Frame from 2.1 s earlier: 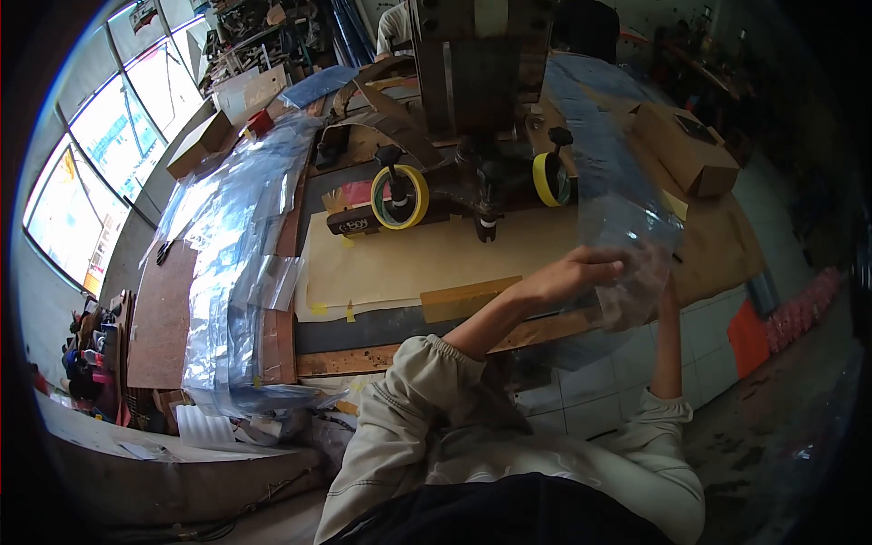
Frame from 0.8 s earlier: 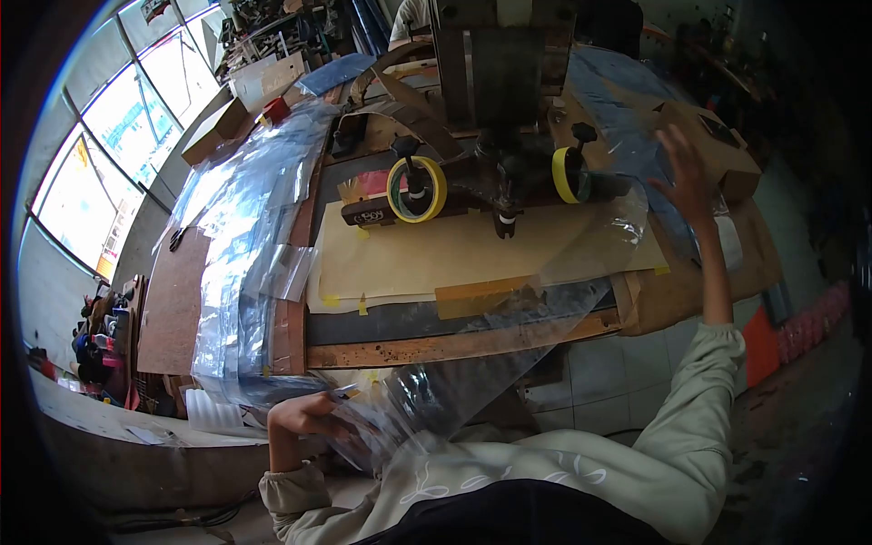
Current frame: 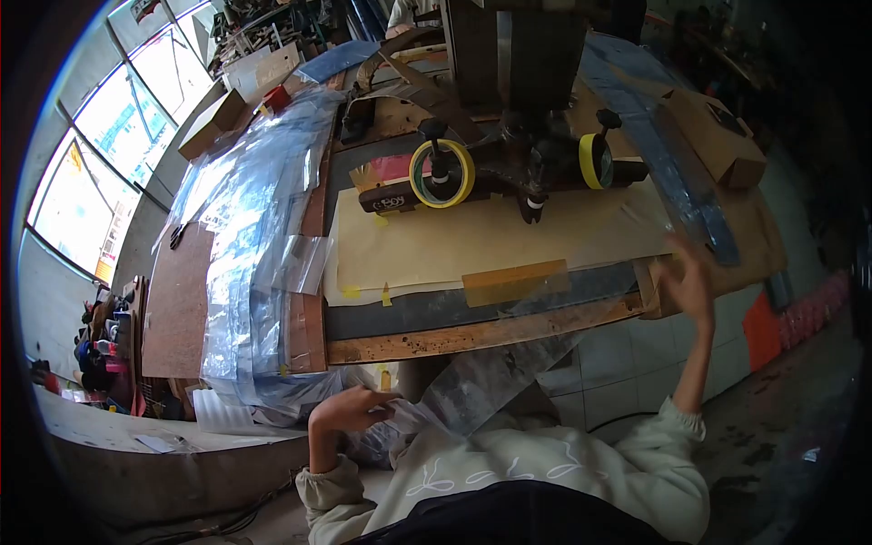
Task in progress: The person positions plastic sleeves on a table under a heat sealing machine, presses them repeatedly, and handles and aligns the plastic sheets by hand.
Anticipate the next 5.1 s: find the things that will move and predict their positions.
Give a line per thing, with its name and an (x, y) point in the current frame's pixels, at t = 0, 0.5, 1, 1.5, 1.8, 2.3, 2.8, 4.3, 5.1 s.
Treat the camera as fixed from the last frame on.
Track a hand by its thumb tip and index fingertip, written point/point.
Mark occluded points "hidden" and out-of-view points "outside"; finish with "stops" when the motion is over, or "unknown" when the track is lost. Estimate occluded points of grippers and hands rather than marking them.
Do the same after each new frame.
long clear plastic sleeve: (525, 352) (568, 369) (483, 385) (465, 342) (451, 320) (436, 318) (440, 350) (479, 325) (479, 326)
left hand: (390, 419)/(403, 404) (424, 446)/(432, 436) (542, 444)/(530, 450) (442, 351)/(428, 324) (520, 455)/(526, 413) (452, 372)/(470, 366) (409, 367)/(449, 367) (474, 280)/(466, 249) (476, 289)/(461, 259)
right hand: (657, 267)/(666, 236) (493, 444)/(494, 408) (516, 476)/(510, 462) (539, 405)/(541, 404) (542, 359)/(545, 353) (501, 397)/(500, 388) (495, 454)/(489, 438) (488, 272)/(484, 246) (490, 276)/(485, 256)

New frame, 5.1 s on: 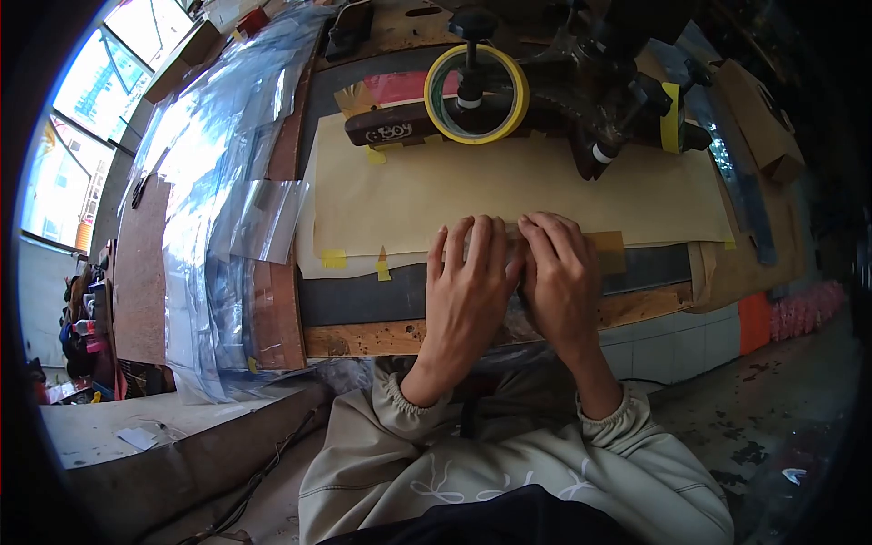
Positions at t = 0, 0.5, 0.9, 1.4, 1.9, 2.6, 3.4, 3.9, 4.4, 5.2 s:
left hand: (511, 264)/(496, 222) (508, 261)/(498, 240) (486, 259)/(477, 224) (472, 263)/(468, 234) (467, 272)/(465, 247) (467, 276)/(470, 246) (490, 276)/(478, 277) (525, 294)/(531, 279) (514, 303)/(519, 283) (518, 264)/(517, 264)
right hand: (534, 248)/(529, 220) (531, 249)/(528, 228) (530, 242)/(526, 226) (534, 247)/(527, 233) (532, 246)/(528, 236) (529, 244)/(527, 237) (525, 277)/(531, 273) (483, 315)/(527, 314) (492, 317)/(528, 316) (495, 312)/(537, 316)

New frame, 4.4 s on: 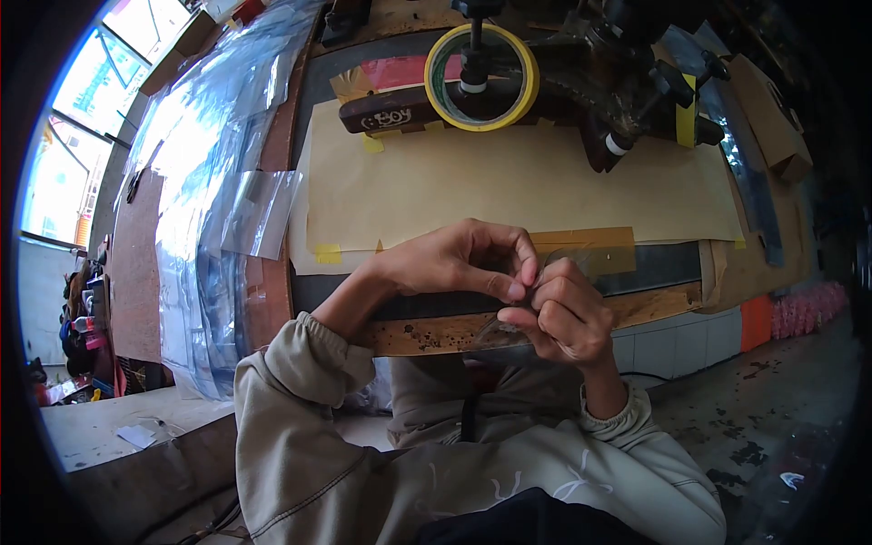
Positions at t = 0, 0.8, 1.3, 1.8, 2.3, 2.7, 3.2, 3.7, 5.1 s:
long clear plastic sleeve: (520, 331) (515, 326) (516, 304) (490, 336) (544, 391) (613, 431) (551, 377) (553, 399) (528, 355)
left hand: (520, 306)/(527, 283) (526, 263)/(524, 263) (488, 204)/(488, 205) (440, 184)/(447, 185) (463, 166)/(471, 174) (446, 149)/(407, 112) (501, 336)/(512, 312) (492, 360)/(499, 344) (485, 338)/(478, 278)
right hand: (497, 319)/(535, 319) (500, 314)/(545, 319) (545, 258)/(548, 222) (478, 409)/(498, 423) (581, 450)/(588, 455) (697, 440)/(710, 451) (612, 452)/(635, 461) (605, 477)/(635, 471) (555, 264)/(556, 223)

